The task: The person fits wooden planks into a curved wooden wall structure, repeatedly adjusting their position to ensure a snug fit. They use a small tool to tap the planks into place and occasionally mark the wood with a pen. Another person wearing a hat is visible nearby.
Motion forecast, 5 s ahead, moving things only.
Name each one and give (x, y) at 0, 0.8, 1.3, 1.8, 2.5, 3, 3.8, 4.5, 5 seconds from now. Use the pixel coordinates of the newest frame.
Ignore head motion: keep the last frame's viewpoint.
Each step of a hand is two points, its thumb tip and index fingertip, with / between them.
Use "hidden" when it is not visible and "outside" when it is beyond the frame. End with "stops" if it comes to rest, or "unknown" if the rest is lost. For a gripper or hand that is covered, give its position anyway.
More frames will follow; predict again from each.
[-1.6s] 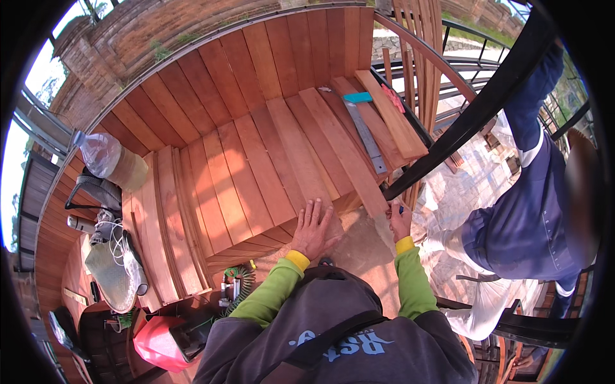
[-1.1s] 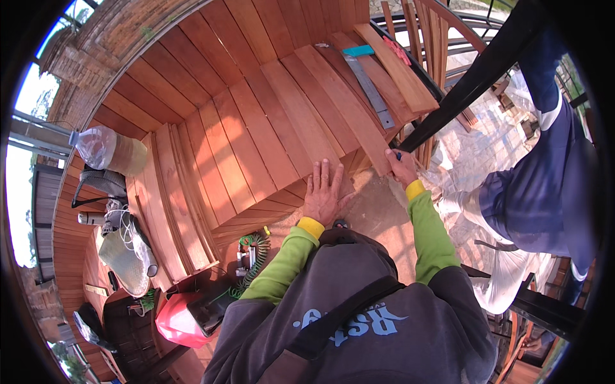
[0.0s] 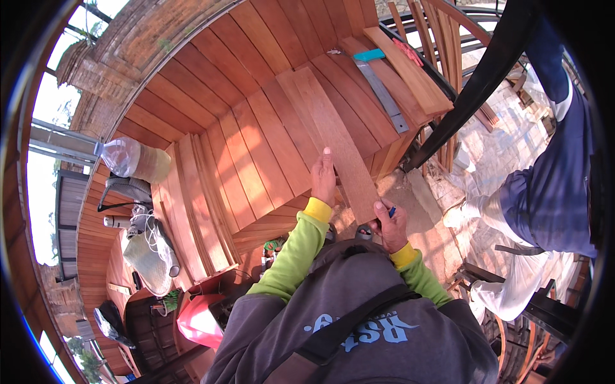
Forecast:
long reddish wooden plank: (338, 142) (314, 135) (321, 137) (325, 137) (322, 140) (320, 140) (318, 137) (317, 142) (317, 146)
blue marking pen: (391, 212) (361, 197) (369, 207) (367, 207) (362, 210) (361, 210) (365, 212) (365, 215) (369, 222)
left hand: (330, 151)/(336, 156) (308, 140)/(312, 142) (309, 135)/(312, 138) (339, 143)/(303, 135) (338, 152)/(302, 139) (336, 153)/(303, 143) (337, 153)/(309, 145) (311, 109)/(282, 110) (301, 90)/(273, 96)
right hand: (378, 201)/(369, 201) (348, 189)/(341, 192) (357, 198)/(351, 196) (356, 197)/(353, 207) (353, 201)/(348, 211) (352, 201)/(346, 214) (354, 202)/(349, 213) (355, 207)/(351, 218) (358, 212)/(354, 223)

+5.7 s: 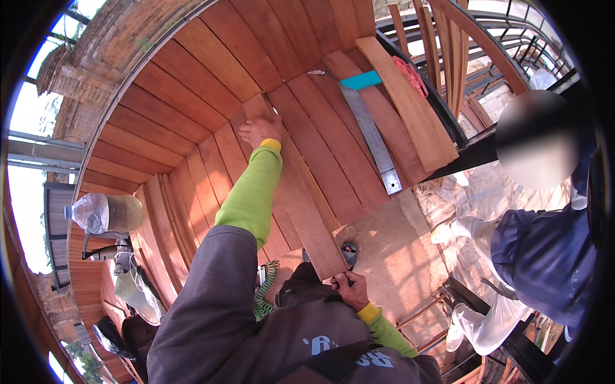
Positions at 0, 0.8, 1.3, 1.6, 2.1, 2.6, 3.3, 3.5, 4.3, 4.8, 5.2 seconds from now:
long reddish wooden plank: (296, 192) (299, 187) (299, 183) (296, 185) (304, 180) (306, 184) (296, 193) (298, 190) (296, 182) (295, 187) (308, 187)
blue marking pen: (349, 281) (349, 276) (352, 274) (350, 274) (354, 275) (358, 276) (346, 279) (345, 276) (343, 264) (343, 265) (355, 277)
left hand: (278, 117)/(247, 124) (276, 106)/(248, 113) (278, 104)/(249, 111) (277, 105)/(247, 111) (280, 107)/(250, 111) (282, 106)/(251, 111) (271, 109)/(244, 117) (275, 105)/(245, 112) (273, 101)/(245, 110) (269, 101)/(244, 110) (281, 105)/(252, 110)
right hand: (338, 274)/(334, 281) (340, 269)/(334, 275) (343, 264)/(340, 271) (344, 265)/(343, 275) (347, 266)/(344, 272) (346, 267)/(344, 277) (335, 272)/(336, 284) (334, 269)/(335, 282) (334, 259)/(333, 272) (335, 260)/(338, 271) (342, 268)/(342, 280)

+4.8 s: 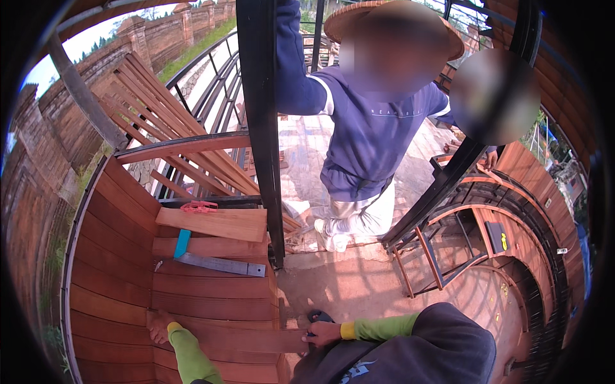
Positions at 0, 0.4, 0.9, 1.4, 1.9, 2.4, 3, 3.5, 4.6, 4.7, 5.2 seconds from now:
blue marking pen: (309, 334) (323, 329) (323, 331) (316, 332) (318, 331) (317, 332) (317, 333) (319, 332) (321, 334) (321, 336) (313, 337)
left hand: (156, 310)/(150, 330) (164, 305)/(154, 325) (164, 307)/(154, 327) (163, 309)/(154, 329) (163, 309)/(154, 330) (163, 310)/(153, 330) (161, 310)/(152, 330) (161, 309)/(152, 329) (159, 310)/(150, 332) (158, 310)/(150, 332) (184, 319)/(165, 337)

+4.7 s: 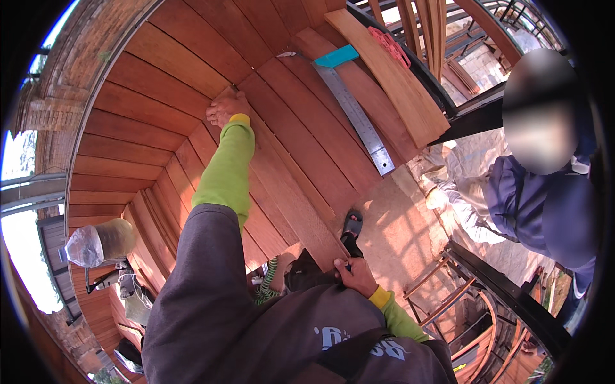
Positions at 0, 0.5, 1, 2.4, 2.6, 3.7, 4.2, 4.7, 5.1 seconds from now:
long reddish wooden plank: (281, 184) (277, 181) (276, 174) (285, 178) (289, 169) (287, 170) (278, 175) (283, 174) (283, 174)
blue marking pen: (347, 267) (341, 257) (340, 244) (345, 264) (350, 268) (370, 256) (339, 246) stops
left hand: (241, 93)/(211, 108) (258, 123)/(220, 124) (294, 172)/(256, 157) (303, 165)/(261, 151) unknown
right hand: (336, 260)/(340, 273) (330, 254)/(333, 267) (329, 243)/(332, 255) (337, 260)/(336, 267) (341, 267)/(342, 269) (363, 254)/(364, 243) (334, 247)/(342, 221) (329, 255)/(339, 223) (331, 253)/(342, 228)

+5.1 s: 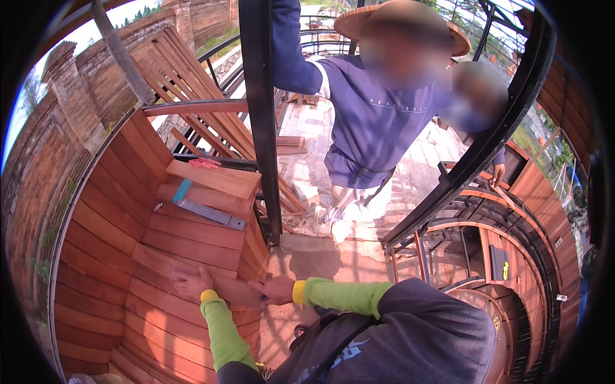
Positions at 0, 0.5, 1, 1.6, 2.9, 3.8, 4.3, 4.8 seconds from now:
blue marking pen: (264, 299) (302, 291) (300, 300) (285, 287) (303, 291) stops
right hand: (264, 304)/(254, 282) (304, 296)/(302, 291) (301, 303)/(305, 302) (281, 294)/(294, 295) (298, 295)/(295, 295) (298, 299)/(306, 301) (296, 305)/(299, 303) (297, 299)/(295, 297)

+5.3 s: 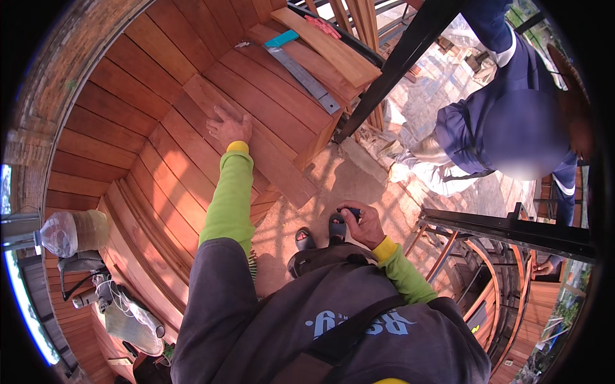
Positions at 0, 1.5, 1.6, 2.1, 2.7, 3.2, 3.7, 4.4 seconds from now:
blue marking pen: (350, 211) (329, 185) (327, 185) (299, 155) (322, 178) (255, 112) (226, 81) (231, 90)
left hand: (246, 116)/(214, 107) (241, 118)/(210, 107) (241, 119)/(210, 109) (241, 116)/(212, 109) (241, 115)/(213, 108) (232, 119)/(216, 111) stops
right hand: (343, 211)/(341, 209) (327, 189)/(324, 182) (325, 188)/(324, 183) (297, 162)/(299, 161) (321, 181)/(321, 179) (252, 115)/(256, 117) (224, 87)/(231, 90) (228, 95)/(235, 97)

